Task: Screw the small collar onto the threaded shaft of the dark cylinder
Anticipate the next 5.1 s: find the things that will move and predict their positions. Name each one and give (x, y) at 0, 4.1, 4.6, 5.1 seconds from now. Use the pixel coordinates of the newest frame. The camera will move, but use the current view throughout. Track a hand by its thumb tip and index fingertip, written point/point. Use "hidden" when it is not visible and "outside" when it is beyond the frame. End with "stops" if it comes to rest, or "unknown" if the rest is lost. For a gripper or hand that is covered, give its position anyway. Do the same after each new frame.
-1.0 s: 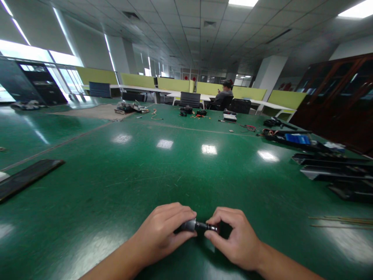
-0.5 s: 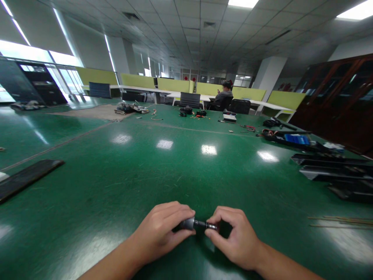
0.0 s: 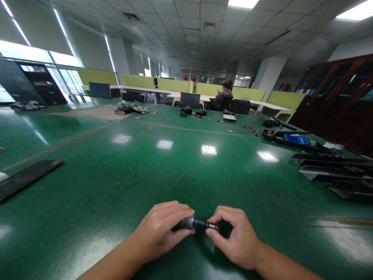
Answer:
right hand: (210, 230)/(211, 231) (208, 253)/(200, 240) (208, 256)/(199, 241) (208, 243)/(202, 232)

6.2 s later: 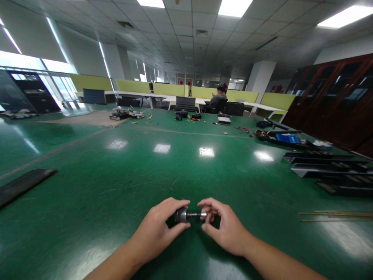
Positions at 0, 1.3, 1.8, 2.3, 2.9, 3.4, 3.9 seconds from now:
dark cylinder with threaded shaft and collar: (186, 215) (193, 228) (192, 228) (191, 228) (189, 225) stops
left hand: (185, 223)/(190, 204) (192, 236)/(196, 221) (191, 234)/(195, 221) (189, 234)/(193, 221) (188, 231)/(193, 219) stops
right hand: (206, 228)/(199, 209) (199, 231)/(196, 228) (199, 231)/(197, 230) (200, 230)/(197, 230) (201, 229)/(199, 228) (202, 228)/(201, 227) (202, 227)/(203, 228)

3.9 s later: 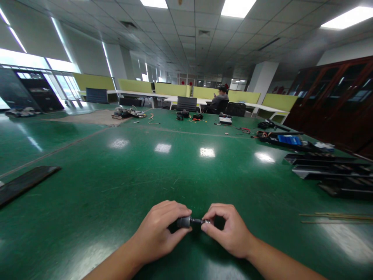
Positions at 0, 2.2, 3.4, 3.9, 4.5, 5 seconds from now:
dark cylinder with threaded shaft and collar: (189, 222) (200, 223) hidden hidden hidden hidden
dark cylinder with threaded shaft and collar: hidden outside outside (87, 214) (139, 200) (189, 225)
left hand: (187, 228)/(192, 215) (204, 233)/(210, 220) unknown
right hand: (203, 225)/(203, 226) (203, 223)/(197, 227) (195, 248)/(187, 233) (195, 251)/(186, 234) (197, 234)/(194, 222) (192, 250)/(194, 222)

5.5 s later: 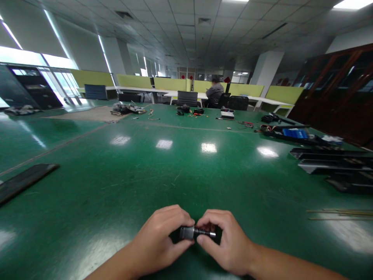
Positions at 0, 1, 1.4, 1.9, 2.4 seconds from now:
left hand: (189, 239)/(194, 230) (189, 240)/(193, 233) (188, 240)/(191, 232) (187, 240)/(190, 232) (183, 235)/(187, 228)

